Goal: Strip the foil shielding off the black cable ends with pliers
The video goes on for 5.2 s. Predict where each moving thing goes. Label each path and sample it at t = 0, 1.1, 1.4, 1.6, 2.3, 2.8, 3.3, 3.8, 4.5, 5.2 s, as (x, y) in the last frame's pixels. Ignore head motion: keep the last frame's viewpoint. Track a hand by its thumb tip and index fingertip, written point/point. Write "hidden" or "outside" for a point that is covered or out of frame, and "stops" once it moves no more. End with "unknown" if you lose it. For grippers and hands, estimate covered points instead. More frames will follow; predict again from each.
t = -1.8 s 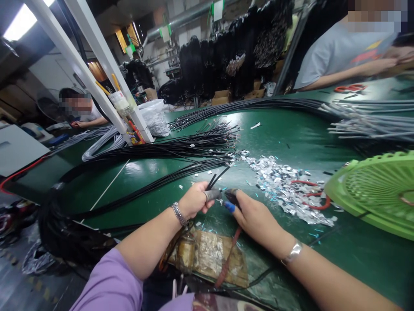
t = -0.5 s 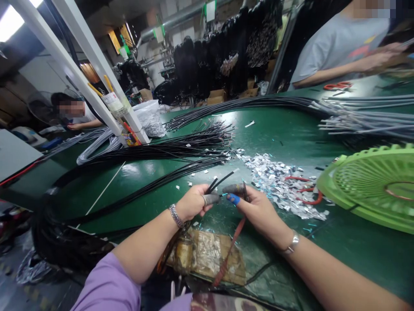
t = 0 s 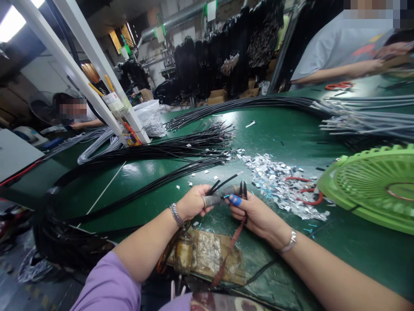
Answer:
bunch of black cables: (213, 188) (207, 181) (208, 183) (211, 185) (211, 186) (214, 191) (215, 190) (213, 188) (217, 194) (213, 188)
small pliers with red strap: (243, 193) (238, 195) (231, 197) (229, 198) (228, 199) (237, 195) (237, 199) (236, 195) (236, 199) (239, 191)
left hand: (227, 199)/(219, 200) (219, 187)/(211, 193) (221, 187)/(212, 195) (224, 191)/(214, 198) (222, 193)/(212, 198) (220, 198)/(214, 202) (224, 202)/(216, 203) (223, 200)/(215, 200) (224, 206)/(217, 205) (223, 199)/(215, 201)
right hand: (228, 198)/(228, 198) (228, 192)/(227, 194) (226, 199)/(228, 203) (224, 200)/(229, 205) (224, 202)/(226, 207) (225, 192)/(225, 201) (219, 199)/(229, 206) (223, 196)/(224, 202) (219, 200)/(223, 202) (224, 189)/(226, 200)

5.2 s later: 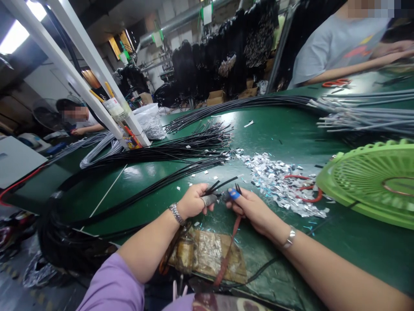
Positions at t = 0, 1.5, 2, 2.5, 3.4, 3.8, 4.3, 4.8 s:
small pliers with red strap: (238, 191) hidden hidden hidden (234, 203) (240, 197) (246, 189) (264, 181)

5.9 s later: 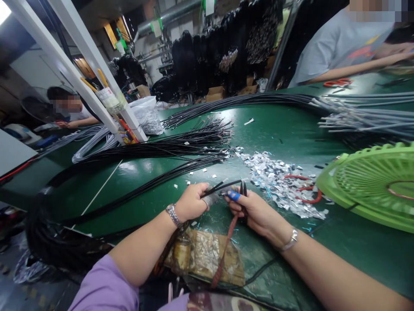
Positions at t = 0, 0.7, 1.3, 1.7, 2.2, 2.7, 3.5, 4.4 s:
small pliers with red strap: (243, 191) (242, 191) (242, 192) (241, 191) (237, 198) (246, 191) (244, 193) (235, 201)

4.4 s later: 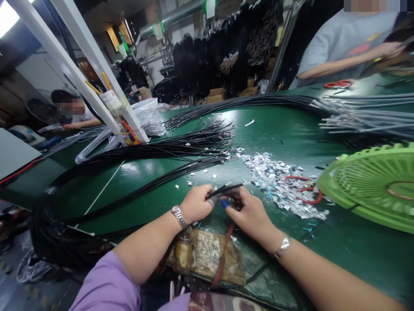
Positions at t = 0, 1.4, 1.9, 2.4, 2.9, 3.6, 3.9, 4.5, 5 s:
bunch of black cables: (217, 192) (220, 195) (215, 189) (208, 179) (212, 183) (213, 187) (213, 185) (216, 186) (212, 188)
small pliers with red strap: (235, 201) (245, 193) (247, 193) (245, 193) (240, 196) (244, 192) (245, 190) (241, 195) (240, 194)
left hand: (219, 198)/(212, 201) (213, 202)/(214, 202) (215, 196)/(214, 198) (218, 186)/(213, 193) (223, 192)/(215, 198) (225, 196)/(215, 201) (222, 195)/(214, 201) (225, 197)/(216, 202) (215, 194)/(208, 199)
right hand: (228, 202)/(226, 196) (222, 198)/(228, 194) (224, 193)/(230, 190) (224, 193)/(226, 186) (220, 196)/(225, 199) (225, 192)/(230, 196) (228, 187)/(231, 197) (221, 198)/(225, 188) (225, 199)/(227, 190)

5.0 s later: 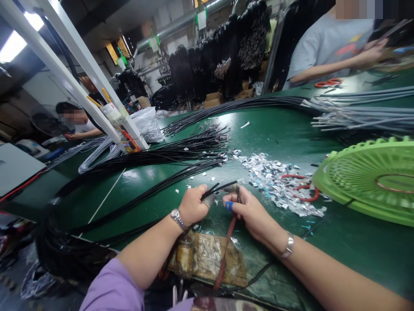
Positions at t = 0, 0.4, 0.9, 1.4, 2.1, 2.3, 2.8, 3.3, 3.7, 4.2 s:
bunch of black cables: (211, 191) (217, 194) (211, 189) (211, 195) (145, 295) outside outside outside outside outside
small pliers with red strap: (238, 195) (235, 198) (236, 198) (238, 202) (245, 251) (230, 284) (202, 305) outside outside outside
left hand: (214, 197)/(208, 202) (212, 202)/(211, 205) (221, 197)/(213, 207) (223, 211)/(214, 210) (162, 306)/(160, 301) outside outside outside outside outside
right hand: (224, 201)/(225, 192) (217, 196)/(220, 197) (220, 200)/(223, 203) (225, 213)/(227, 212) (228, 269)/(240, 270) (223, 305)/(245, 307) (184, 298)/outside outside outside (193, 298)/outside

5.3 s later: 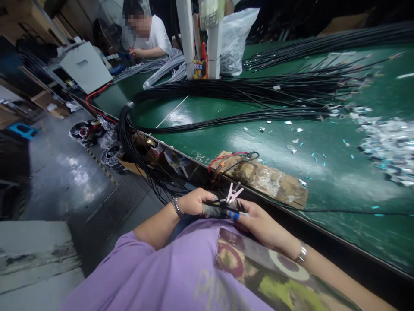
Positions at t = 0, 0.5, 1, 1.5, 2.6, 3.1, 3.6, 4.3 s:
bunch of black cables: (215, 203) (212, 196) (214, 197) (214, 198) (208, 201) (182, 169) (267, 126) (304, 133)
small pliers with red strap: (241, 207) (248, 207) (246, 195) (243, 204) (249, 210) (296, 213) (327, 186) (385, 137)
left hand: (221, 220)/(214, 214) (223, 207)/(212, 207) (225, 208)/(214, 208) (226, 209)/(214, 209) (217, 208)/(216, 211) (195, 169)/(206, 174) (265, 136)/(256, 143) (323, 137)/(298, 148)
right hand: (224, 215)/(230, 214) (243, 186)/(242, 206) (231, 186)/(234, 199) (241, 183)/(234, 201) (235, 211)/(235, 218) (286, 220)/(276, 212) unknown

